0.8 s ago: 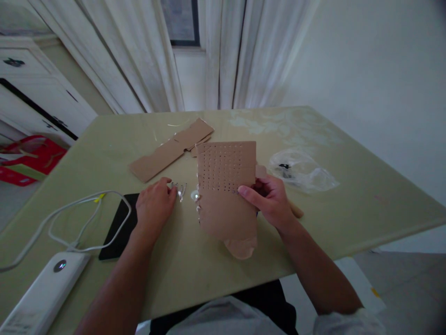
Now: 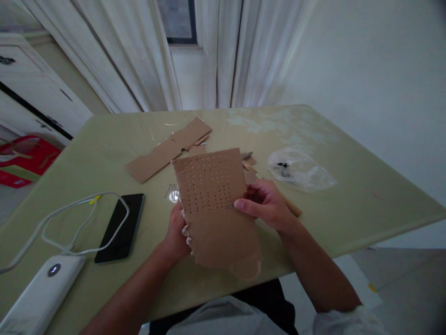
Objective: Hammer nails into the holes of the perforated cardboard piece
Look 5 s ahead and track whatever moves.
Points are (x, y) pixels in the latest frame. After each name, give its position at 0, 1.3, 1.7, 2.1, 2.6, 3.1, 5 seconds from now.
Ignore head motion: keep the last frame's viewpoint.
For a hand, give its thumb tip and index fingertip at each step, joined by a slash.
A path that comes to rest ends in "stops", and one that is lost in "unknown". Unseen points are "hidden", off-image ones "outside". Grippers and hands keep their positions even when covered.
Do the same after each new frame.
perforated cardboard piece: (219, 208) (212, 223) (213, 214) (218, 193) (213, 199) (226, 191) (217, 207)
small metal nail: hidden hidden (224, 218) (222, 205) (218, 212) (170, 174) hidden
right hand: (235, 206)/(229, 193) (230, 221)/(231, 205) (226, 214)/(231, 201) (227, 205)/(231, 192) (220, 212)/(237, 203) (238, 187)/(240, 177) (233, 202)/(233, 189)

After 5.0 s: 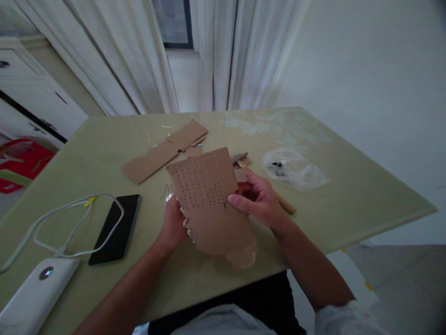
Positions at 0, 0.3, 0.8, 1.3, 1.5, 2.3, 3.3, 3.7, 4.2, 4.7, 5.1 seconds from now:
perforated cardboard piece: (212, 205) (213, 193) (205, 196) (228, 186) (233, 182) (239, 191) (233, 191) stops
hammer with wooden handle: (281, 200) (281, 200) (281, 200) (281, 200) (281, 200) (281, 200) (281, 200) (281, 200) (281, 200) (250, 171) (271, 160)
small metal nail: hidden (220, 198) (196, 187) (178, 179) hidden hidden hidden hidden hidden hidden hidden
small metal nail: hidden hidden hidden hidden hidden (178, 185) (199, 195) hidden hidden hidden (194, 184)
right hand: (227, 199)/(228, 188) (225, 197)/(231, 184) (216, 208)/(230, 198) (243, 176)/(240, 165) (247, 173)/(244, 164) (241, 170)/(239, 166) (235, 174)/(237, 164) (234, 175)/(233, 172) (250, 161)/(253, 158) (249, 177)/(250, 178) (260, 162)/(263, 160)

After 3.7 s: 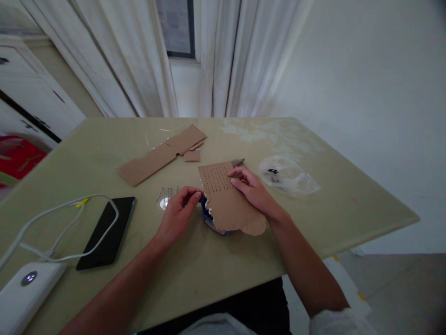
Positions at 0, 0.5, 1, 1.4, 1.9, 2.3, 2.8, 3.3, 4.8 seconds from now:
hammer with wooden handle: (238, 163) (238, 163) (246, 175) (259, 162) (303, 161) (295, 160) (300, 159) (298, 158) (248, 171)
small metal nail: hidden hidden hidden (191, 187) (207, 185) (208, 189) (209, 190) (210, 191) hidden
left hand: (201, 193)/(202, 196) (201, 193)/(203, 197) (193, 190)/(192, 190) (188, 189)/(188, 189) (207, 185)/(204, 184) (206, 190)/(207, 192) (206, 191)/(209, 191) (207, 191)/(209, 191) (199, 185)/(203, 194)
right hand: (231, 179)/(229, 176) (246, 166)/(249, 164) (245, 182)/(246, 183) (256, 167)/(259, 166) (295, 156)/(286, 174) (284, 158)/(280, 179) (291, 155)/(285, 177) (289, 155)/(284, 177) (239, 173)/(240, 184)

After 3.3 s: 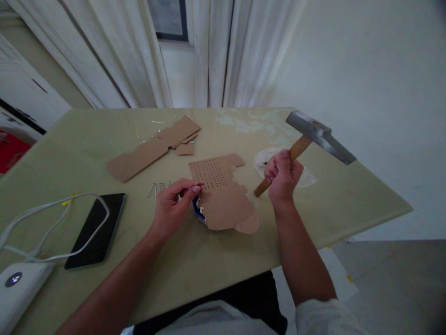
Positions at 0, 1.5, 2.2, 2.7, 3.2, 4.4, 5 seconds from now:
hammer with wooden handle: (295, 151) (242, 165) (249, 163) (242, 166) (242, 167) (240, 170) (243, 166)
left hand: (199, 187)/(202, 187) (191, 181)/(196, 190) (192, 182)/(198, 189) (194, 182)/(198, 189) (193, 183)/(198, 191) (188, 181)/(194, 184) (192, 183)/(193, 184)
right hand: (285, 148)/(280, 171) (234, 167)/(235, 179) (236, 168)/(238, 175) (229, 172)/(239, 180) (227, 185)/(243, 180) (226, 183)/(242, 182) (229, 183)/(246, 180)

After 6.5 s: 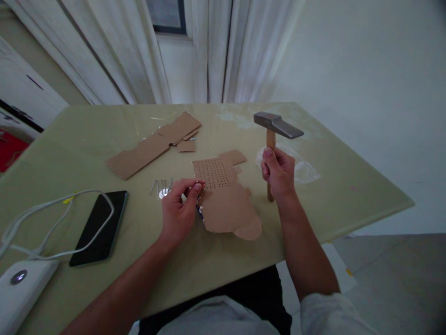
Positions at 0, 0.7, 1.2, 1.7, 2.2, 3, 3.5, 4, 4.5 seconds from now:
hammer with wooden handle: (271, 146) (270, 147) (270, 146) (268, 146) (250, 162) (236, 168) (231, 173) stops
left hand: (199, 184)/(203, 184) (199, 185)/(203, 185) (200, 185)/(205, 186) (201, 185)/(205, 187) (204, 187)/(209, 188) stops
right hand: (266, 147)/(268, 166) (265, 147)/(268, 166) (265, 148)/(267, 166) (263, 149)/(265, 166) (249, 164)/(256, 181) (231, 179)/(257, 187) stops

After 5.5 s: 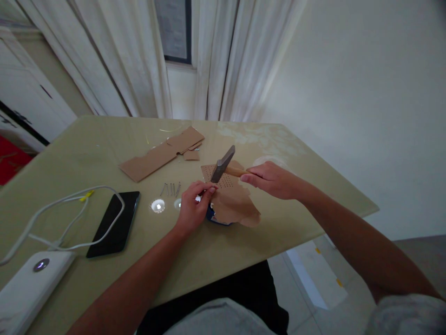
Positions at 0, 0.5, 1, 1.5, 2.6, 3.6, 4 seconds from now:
perforated cardboard piece: (229, 195) (229, 193) (231, 194) (230, 194) (224, 194) (220, 200) (220, 200)
hammer with wooden handle: (238, 173) (240, 173) (240, 177) (234, 185) (269, 147) (289, 154) (287, 154)
left hand: (213, 188)/(217, 190) (215, 190)/(217, 191) (216, 194)/(216, 188) (218, 197)/(215, 188) (206, 192)/(206, 173) (194, 201)/(195, 204) (189, 190)/(189, 193)
right hand: (238, 179)/(256, 188) (240, 177)/(257, 188) (239, 182)/(257, 191) (235, 186)/(251, 196) (270, 148)/(264, 165) (288, 156)/(275, 168) (285, 156)/(273, 169)

